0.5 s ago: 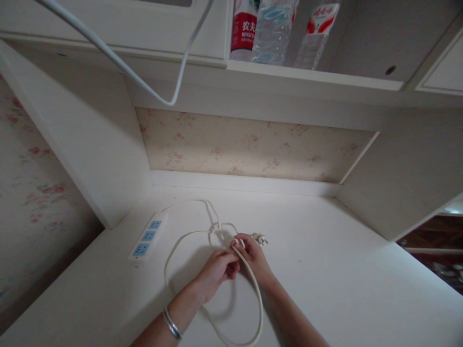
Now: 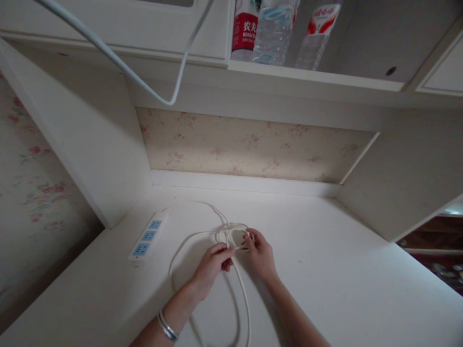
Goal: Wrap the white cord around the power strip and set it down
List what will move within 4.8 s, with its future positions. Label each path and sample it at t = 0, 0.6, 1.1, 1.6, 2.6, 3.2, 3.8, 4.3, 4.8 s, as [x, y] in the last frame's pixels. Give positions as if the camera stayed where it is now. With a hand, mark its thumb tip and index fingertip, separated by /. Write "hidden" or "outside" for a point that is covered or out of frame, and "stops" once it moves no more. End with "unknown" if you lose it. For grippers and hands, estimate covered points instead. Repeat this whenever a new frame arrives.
white power cord with plug: [229, 243] [230, 234] [231, 233] [238, 227] [226, 247] [229, 244] [226, 246] [230, 252] [236, 253]
left hand: [236, 249]/[233, 258] [224, 240]/[219, 252] [220, 245]/[217, 254] [235, 260]/[231, 272] [220, 232]/[224, 238] [220, 234]/[221, 241] [212, 229]/[211, 241] [210, 235]/[209, 243] [217, 240]/[214, 245]
right hand: [247, 235]/[245, 231] [262, 229]/[262, 226] [258, 231]/[257, 227] [271, 225]/[271, 220] [241, 252]/[241, 239] [249, 254]/[247, 249] [249, 254]/[246, 263] [262, 238]/[253, 235] [272, 230]/[271, 227]

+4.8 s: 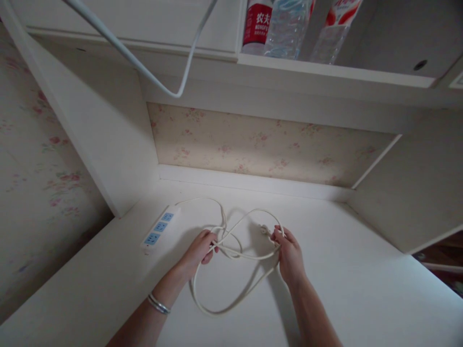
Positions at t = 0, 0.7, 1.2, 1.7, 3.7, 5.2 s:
white power strip with blue sockets: [161, 227] [161, 227] [161, 227] [161, 227] [161, 227] [153, 237]
white power cord with plug: [237, 251] [232, 261] [244, 252] [243, 248] [294, 257] [303, 211]
left hand: [219, 236]/[216, 241] [220, 236]/[217, 241] [223, 235]/[218, 239] [219, 231]/[213, 235] [234, 248]/[218, 245] [159, 217]/[156, 206]
right hand: [275, 230]/[274, 228] [226, 246]/[219, 237] [301, 205]/[296, 206] [294, 219]/[297, 211] [353, 238]/[356, 236] [330, 230]/[332, 234]

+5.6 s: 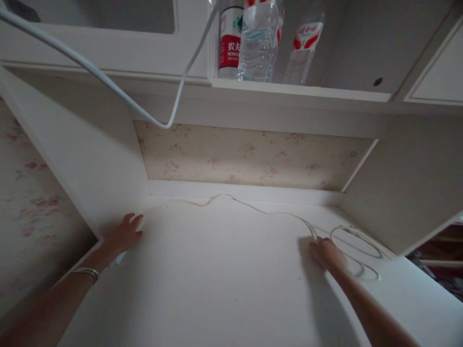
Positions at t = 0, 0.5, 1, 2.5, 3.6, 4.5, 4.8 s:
white power strip with blue sockets: [127, 243] [118, 235] stops
left hand: [139, 230]/[140, 218] [166, 230]/[167, 223] [222, 259]/[226, 269] stops
right hand: [315, 243]/[316, 243] [262, 249]/[258, 247] [213, 276]/[205, 276] stops

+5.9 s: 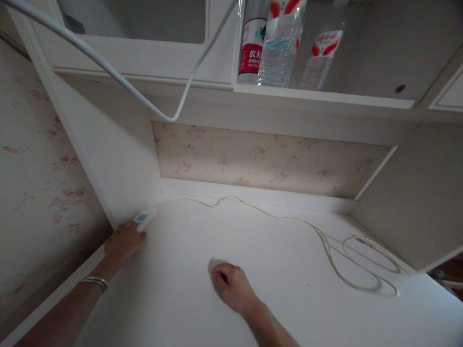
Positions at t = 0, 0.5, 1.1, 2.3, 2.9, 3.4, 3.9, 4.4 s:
white power strip with blue sockets: [137, 225] [168, 227] [250, 292] [248, 243] [229, 281] [246, 267] [222, 239] [242, 309]
white power cord with plug: [314, 227] [314, 227] [326, 237] [320, 236] [315, 229] [319, 232] stops
left hand: [144, 230]/[134, 225] [171, 234]/[165, 233] [235, 319]/[248, 279] [242, 268]/[247, 237] [210, 283]/[229, 271] [220, 285]/[235, 253] [208, 251]/[224, 223] [215, 312]/[248, 295]
right hand: [218, 273]/[212, 281] [229, 259]/[226, 250] unknown

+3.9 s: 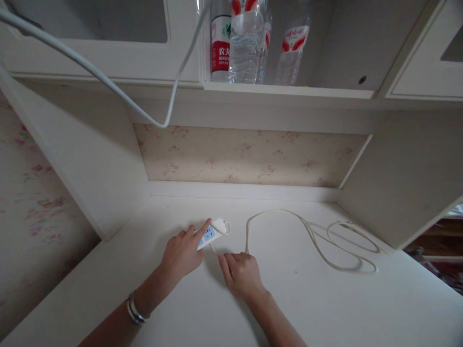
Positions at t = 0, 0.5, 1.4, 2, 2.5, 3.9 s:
white power strip with blue sockets: [207, 236] [224, 301] [204, 240] [220, 275] [207, 248] [208, 252]
white power cord with plug: [302, 222] [302, 222] [291, 229] [288, 240] [283, 231] [272, 238]
left hand: [196, 249]/[211, 221] [201, 307]/[234, 287] [201, 254]/[200, 233] [211, 293]/[223, 268] [206, 267]/[202, 241] [206, 268]/[199, 247]
right hand: [222, 258]/[226, 268] [240, 249]/[239, 262] [223, 257]/[226, 266] [201, 239]/[216, 242] [223, 239]/[231, 247] [226, 252]/[233, 262]

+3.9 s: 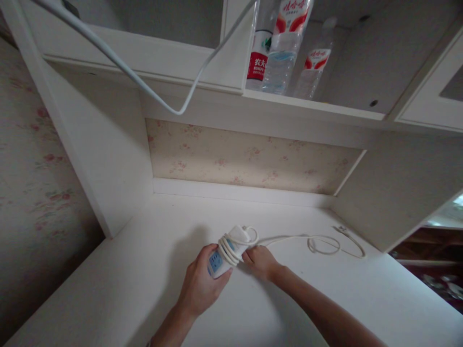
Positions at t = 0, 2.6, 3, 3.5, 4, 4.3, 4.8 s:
white power strip with blue sockets: [227, 252] [236, 262] [225, 249] [249, 284] [243, 271] [229, 250] [247, 287]
white power cord with plug: [279, 240] hidden [251, 266] [259, 270] [254, 263] [241, 250] [256, 282]
left hand: [226, 267]/[219, 246] [232, 285]/[230, 264] [221, 264]/[224, 251] [239, 304]/[243, 288] [236, 291]/[237, 277] [226, 266]/[226, 257] [242, 299]/[245, 288]

